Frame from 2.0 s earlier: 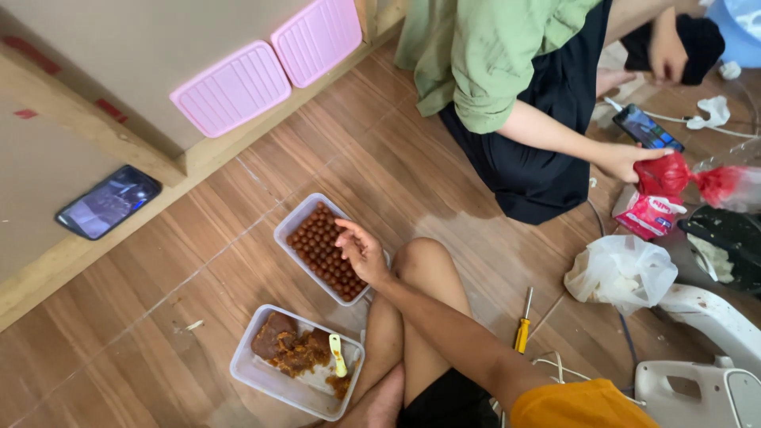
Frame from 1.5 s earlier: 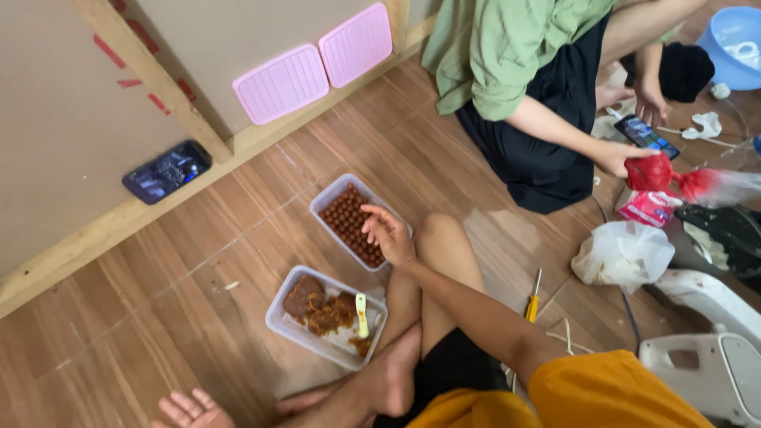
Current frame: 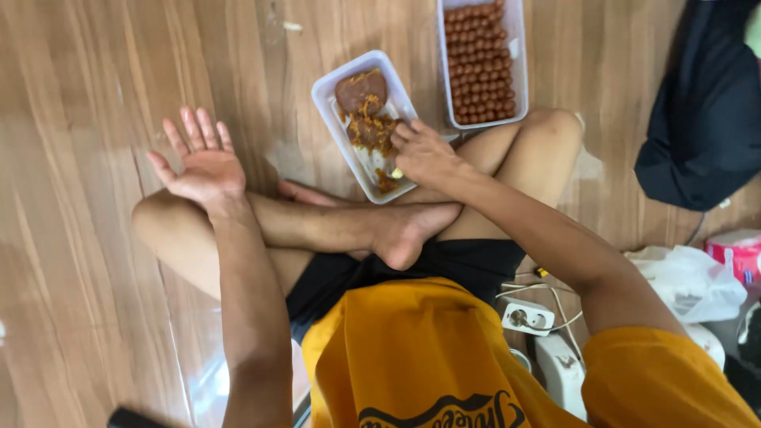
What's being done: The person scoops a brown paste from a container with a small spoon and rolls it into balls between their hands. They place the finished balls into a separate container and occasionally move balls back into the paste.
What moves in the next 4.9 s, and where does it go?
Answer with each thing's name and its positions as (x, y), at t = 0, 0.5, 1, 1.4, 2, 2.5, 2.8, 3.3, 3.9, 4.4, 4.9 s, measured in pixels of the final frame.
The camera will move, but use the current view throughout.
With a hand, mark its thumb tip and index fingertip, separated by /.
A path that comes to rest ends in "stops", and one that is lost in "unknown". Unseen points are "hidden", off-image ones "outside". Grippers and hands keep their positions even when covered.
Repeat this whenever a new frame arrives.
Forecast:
small pale yellow spoon: (397, 170) (385, 171) (376, 195) (380, 196) (389, 189) (388, 153) (427, 160) (474, 134) (485, 136) (481, 147) (476, 140)
small ball of brown paste: hidden hidden hidden hidden hidden (364, 154) (392, 138) (448, 94) (459, 89) (460, 109) (450, 100)
left hand: (148, 156)/(165, 119) (144, 147)/(163, 112) (146, 147)/(167, 112) (149, 146)/(170, 115) (151, 148)/(174, 117) (155, 148)/(175, 114) (152, 146)/(170, 111) (164, 138)/(183, 105) (171, 119)/(190, 93) (175, 116)/(195, 94) (176, 116)/(194, 91)
right hand: (406, 167)/(408, 163) (394, 174)/(389, 163) (387, 190)/(388, 190) (393, 189)/(387, 191) (392, 180)/(385, 183) (385, 154)/(395, 163) (414, 153)/(404, 159) (487, 91)/(444, 133) (475, 110)/(450, 132) (472, 96)/(474, 136) (473, 95)/(461, 138)

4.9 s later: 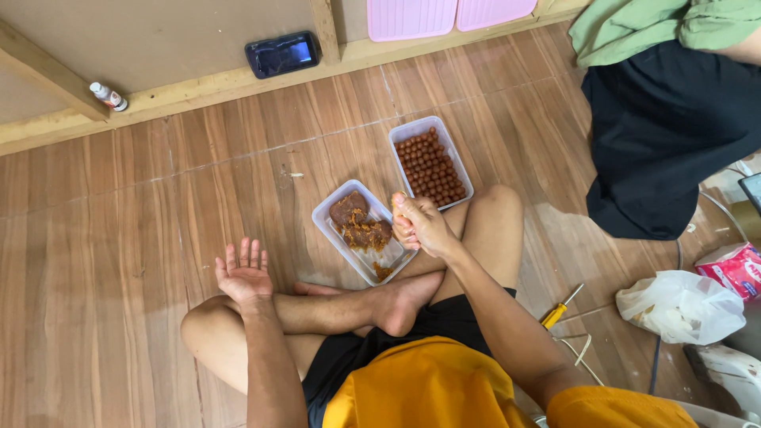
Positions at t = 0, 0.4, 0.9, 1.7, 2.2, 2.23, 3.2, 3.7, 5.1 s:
small pale yellow spoon: (403, 215) (395, 212) (387, 221) (393, 217) (371, 228) (370, 232) (360, 209) (371, 261) (384, 247)
small ball of brown paste: (395, 203) (390, 200) (385, 212) (390, 213) (364, 235) (363, 239) (291, 291) (285, 310) hidden
left hand: (216, 259)/(230, 242) (217, 257)/(231, 241) (218, 256)/(233, 240) (216, 258)/(232, 241) (269, 256)/(282, 237) (282, 257)/(295, 235) (266, 262)/(281, 242) (258, 281)/(270, 259) (387, 322)/(340, 258)
right hand: (405, 195)/(408, 225) (392, 204)/(392, 228) (391, 202)/(397, 233) (395, 217)/(401, 234) (369, 229)/(367, 242) (369, 236)/(363, 243) (367, 219)/(361, 201) (374, 260)/(369, 257) (366, 255)/(328, 245)

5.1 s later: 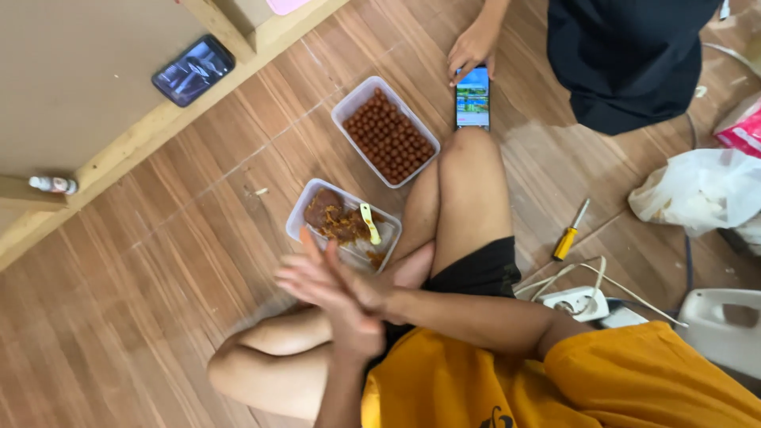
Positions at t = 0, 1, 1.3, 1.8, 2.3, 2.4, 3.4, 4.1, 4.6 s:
left hand: (371, 326)/(303, 277) (388, 352)/(350, 328) (364, 290)/(320, 251) (358, 296)/(336, 272) (420, 321)/(405, 265) (425, 321)/(406, 263) (402, 286)/(391, 241) (431, 331)/(417, 283) (397, 284)/(370, 233)
right hand: (342, 249)/(307, 244) (340, 240)/(299, 252) (350, 227)/(299, 244) (342, 238)/(289, 265) (360, 232)/(306, 253) (366, 238)/(295, 241) (385, 207)/(340, 220) (373, 226)/(329, 244) (371, 227)/(322, 234)

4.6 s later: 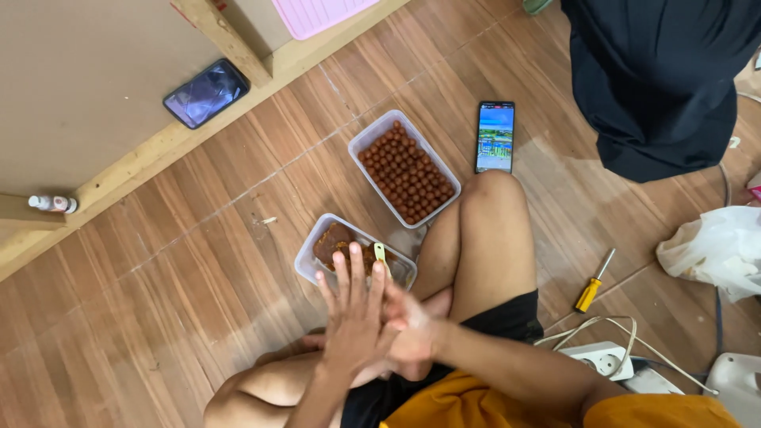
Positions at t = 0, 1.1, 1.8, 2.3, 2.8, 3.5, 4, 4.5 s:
left hand: (416, 325)/(389, 269) (458, 382)/(451, 309) (402, 328)/(383, 267) (431, 351)/(412, 290) (451, 382)/(439, 306) (415, 329)/(391, 270) (409, 325)/(375, 268) (446, 361)/(428, 292)
right hand: (392, 270)/(338, 275) (388, 259)/(333, 279) (390, 284)/(336, 279) (410, 286)/(333, 267) (383, 264)/(328, 291) (380, 267)/(354, 304) (390, 279)/(371, 293) (392, 269)/(349, 268)

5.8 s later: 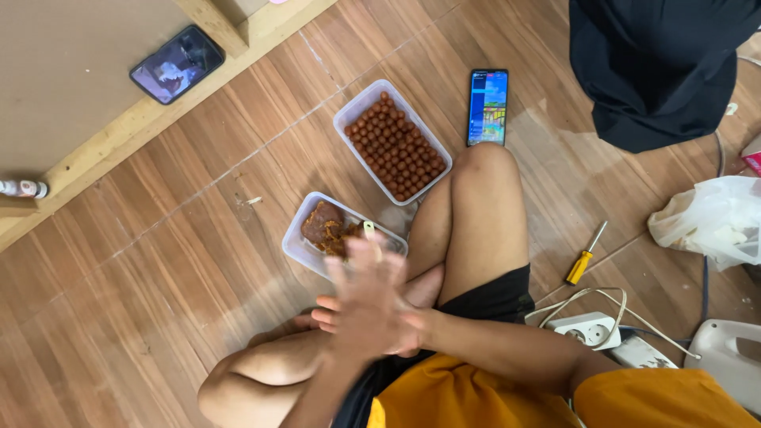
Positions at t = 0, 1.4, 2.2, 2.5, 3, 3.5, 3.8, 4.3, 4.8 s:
left hand: (423, 314)/(392, 255) (185, 305)/(229, 255) (209, 344)/(216, 305) (210, 343)/(217, 304) (209, 343)/(219, 304) (210, 343)/(220, 304) (210, 341)/(221, 303) stops
right hand: (382, 269)/(342, 284) (376, 250)/(350, 243) (386, 280)/(361, 270) (373, 292)/(367, 284) (376, 297)/(372, 284) (419, 179)/(413, 167) (431, 127)/(426, 116) (416, 162)/(383, 138) (402, 161)/(376, 146)

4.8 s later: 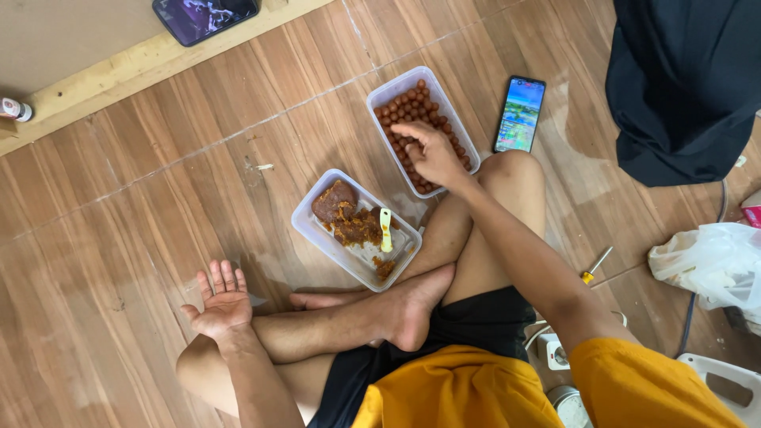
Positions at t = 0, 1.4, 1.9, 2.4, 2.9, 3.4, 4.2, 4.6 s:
small pale yellow spoon: (385, 229) (377, 260) (366, 265) (372, 275) (379, 277) (386, 269) (372, 236) (381, 235)
right hand: (412, 150)/(390, 130) (388, 255)/(393, 251) (392, 258)/(398, 258) (386, 266)/(387, 262) (396, 274)/(398, 266) (394, 260)/(386, 268) (379, 236)/(374, 240) (354, 246)/(368, 252)

